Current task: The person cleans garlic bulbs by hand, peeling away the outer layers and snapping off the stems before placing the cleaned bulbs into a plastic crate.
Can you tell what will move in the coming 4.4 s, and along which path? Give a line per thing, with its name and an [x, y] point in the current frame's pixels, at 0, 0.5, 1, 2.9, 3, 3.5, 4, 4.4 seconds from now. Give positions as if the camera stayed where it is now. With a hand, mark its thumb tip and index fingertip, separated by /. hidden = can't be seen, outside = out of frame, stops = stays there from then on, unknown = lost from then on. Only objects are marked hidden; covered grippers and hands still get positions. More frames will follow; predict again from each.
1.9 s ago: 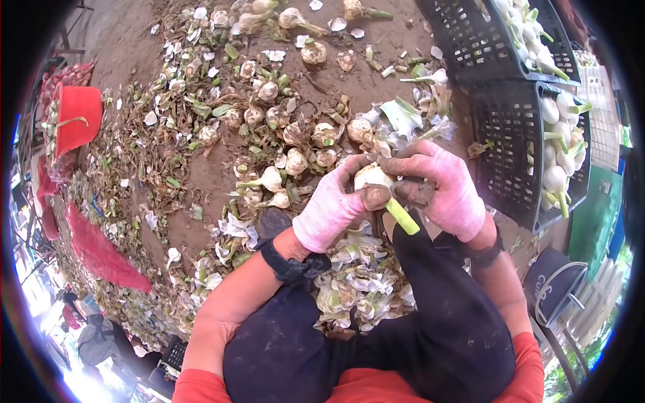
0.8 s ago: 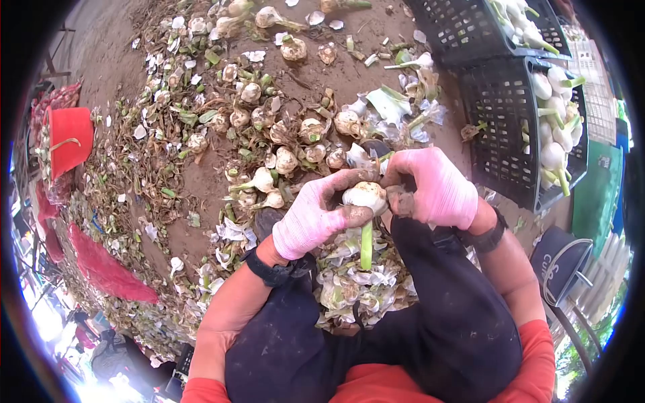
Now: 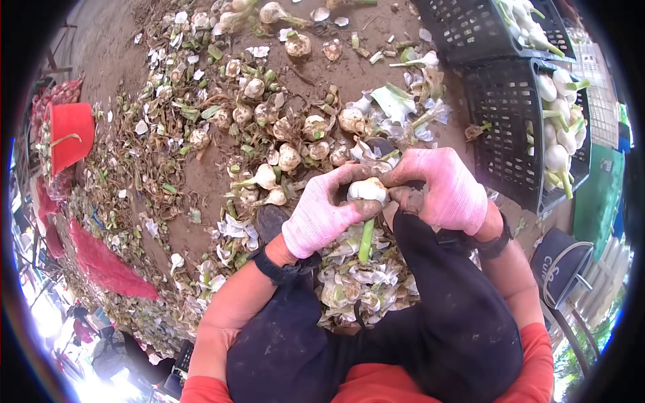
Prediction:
garlic bulb with green stem: [367, 191] [381, 204] [365, 168] [511, 36] [539, 3] hidden hidden hidden
garlic bulb with green stem: [352, 120] [352, 120] [352, 120] [352, 120] [352, 120] [344, 130] [351, 159] [351, 161]
left hand: [378, 205]/[374, 177] [389, 221]/[383, 170] [345, 172]/[364, 143] [362, 172]/[361, 155] [361, 172]/[363, 158] [349, 173]/[337, 133] [370, 181]/[344, 137] [362, 181]/[348, 144]
right hand: [401, 196]/[389, 180] [406, 161]/[405, 157] [405, 171]/[401, 153] [488, 79]/[482, 53] [481, 61]/[481, 41] [373, 127]/[370, 117] [357, 146]/[357, 134] [371, 154]/[365, 141]

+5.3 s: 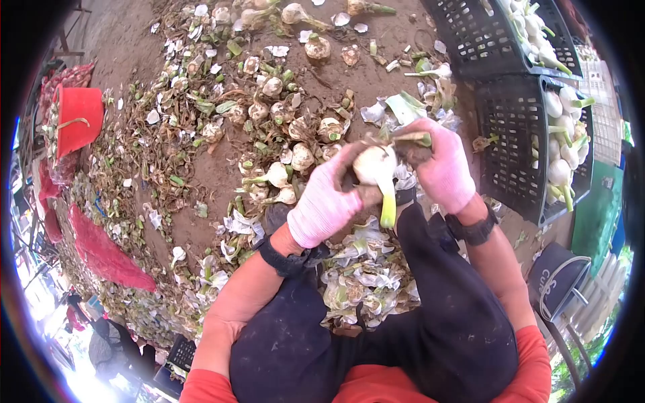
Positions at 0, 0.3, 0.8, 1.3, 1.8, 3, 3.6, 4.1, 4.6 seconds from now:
garlic bulb with green stem: [375, 165] [383, 169] [385, 177] [392, 203] [385, 187] hidden hidden hidden hidden
garlic bulb with green stem: [330, 129] [330, 129] [330, 129] [330, 129] [330, 129] [369, 164] stops
left hand: [383, 191]/[372, 146] [389, 191]/[378, 148] [387, 188]/[386, 163] [383, 188]/[398, 167] [395, 206]/[374, 145] [379, 182]/[361, 134] [372, 181]/[361, 143] [353, 154]/[370, 143] [382, 178]/[370, 143]
right hand: [405, 146]/[400, 133] [423, 149]/[408, 121] [409, 180]/[401, 161] [411, 170]/[407, 161] [408, 184]/[394, 148] [379, 158]/[381, 147] [385, 151]/[382, 146] [393, 157]/[387, 149] [403, 142]/[397, 126]

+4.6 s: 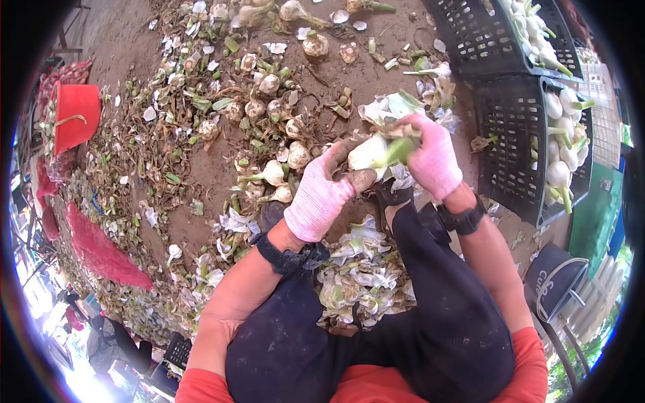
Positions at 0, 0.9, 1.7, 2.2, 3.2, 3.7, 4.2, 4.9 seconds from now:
garlic bulb with green stem: [367, 158] [373, 170] [371, 179] [372, 187] [524, 38] hidden hidden hidden
garlic bulb with green stem: [269, 84] [269, 84] [269, 84] [269, 84] [265, 85] [322, 104] [360, 145] [353, 144]
left hand: [379, 177]/[367, 141] [366, 171]/[372, 152] [379, 190]/[376, 160] [382, 195]/[378, 171] [279, 106]/[270, 80] [338, 117]/[311, 83] [367, 166]/[350, 127] [365, 159]/[346, 127]
right hand: [400, 141]/[395, 125] [400, 174]/[394, 157] [403, 181]/[393, 164] [401, 190]/[398, 176] [523, 74]/[496, 52] [379, 133]/[372, 125] [378, 133]/[378, 128] [388, 140]/[385, 129]

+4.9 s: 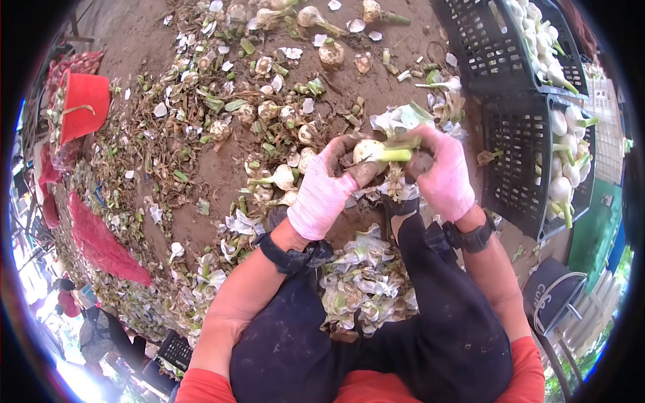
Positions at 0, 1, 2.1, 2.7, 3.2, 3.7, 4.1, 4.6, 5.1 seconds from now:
garlic bulb with green stem: [368, 154] [386, 188] hidden hidden hidden hidden hidden hidden hidden
garlic bulb with green stem: [308, 133] [308, 133] [318, 129] [373, 163] [373, 159] [365, 158] [381, 170] [388, 178] [374, 189]
left hand: [380, 169]/[361, 137] [382, 188]/[388, 169] [330, 140]/[312, 112] [388, 189]/[363, 130] [368, 162]/[370, 143] [386, 176]/[355, 137] [396, 194]/[382, 151] [396, 203]/[377, 151] [374, 176]/[368, 165]
right hand: [402, 152]/[399, 140] [407, 182]/[405, 171] [416, 139]/[406, 132] [398, 151]/[393, 135] [401, 165]/[397, 152] [398, 169]/[394, 153] [407, 151]/[405, 137] [416, 180]/[410, 150] [413, 200]/[402, 173]

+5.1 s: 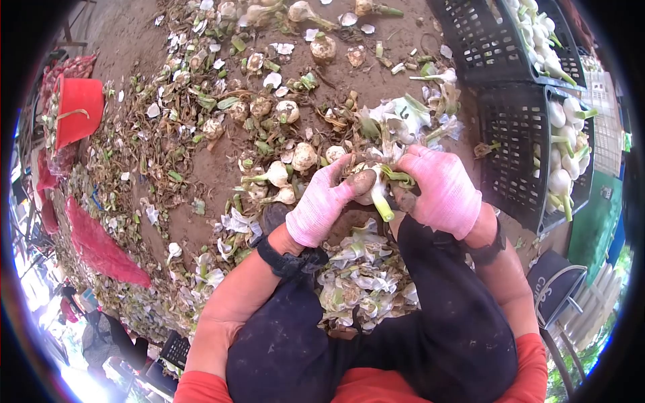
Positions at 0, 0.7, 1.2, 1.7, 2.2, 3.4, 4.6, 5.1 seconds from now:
garlic bulb with green stem: [368, 184] [384, 190] [385, 198] [387, 202] [395, 211] hidden hidden hidden
large garlic bulb with short stem: [303, 156] [303, 156] [303, 156] [303, 156] [303, 156] [308, 158] [358, 172] [364, 170]
left hand: [368, 171]/[361, 160] [381, 205]/[377, 167] [389, 210]/[387, 178] [390, 213]/[391, 181] [396, 244]/[396, 185] [306, 171]/[312, 143] [329, 141]/[371, 151] [373, 186]/[365, 145]
right hand: [409, 194]/[396, 167] [417, 177]/[411, 151] [415, 199]/[401, 183] [414, 200]/[405, 185] [422, 175]/[417, 169] [469, 156]/[446, 157] [394, 174]/[388, 157] [398, 162]/[394, 150]

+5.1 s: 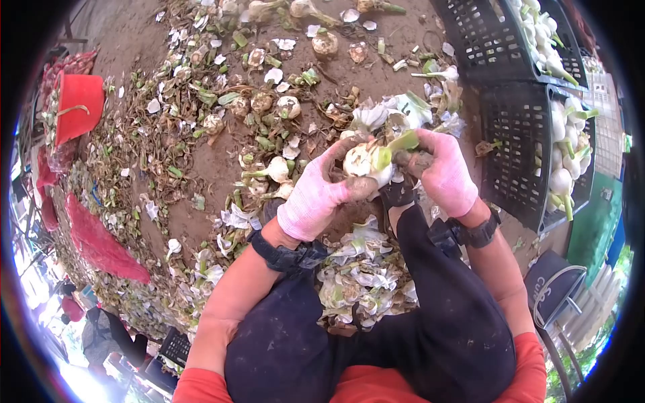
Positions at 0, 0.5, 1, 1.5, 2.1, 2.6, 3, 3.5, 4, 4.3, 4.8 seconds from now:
large garlic bulb with short stem: [366, 165] [381, 175] [376, 179] [383, 206] [385, 191] hidden hidden hidden hidden hidden hidden
small garlic bulb with stem: [349, 137] [349, 137] [349, 137] [349, 137] [349, 137] [349, 137] [357, 146] [372, 169] [368, 171] [381, 186] [381, 166]
left hand: [374, 181]/[367, 141] [382, 199]/[376, 151] [372, 189]/[378, 156] [368, 205]/[389, 175] [372, 168]/[370, 162] [332, 165]/[339, 145] [359, 161]/[357, 133] [373, 181]/[366, 147] [378, 184]/[369, 154] [361, 168]/[387, 160] [386, 183]/[380, 151]
right hand: [400, 157]/[395, 146] [430, 147]/[416, 115] [403, 175]/[399, 159] [413, 169]/[406, 160] [397, 209]/[387, 172] [546, 158]/[541, 151] [400, 161]/[398, 144] [381, 153]/[391, 145] [393, 168]/[390, 157] [402, 181]/[394, 164] [409, 161]/[401, 141]

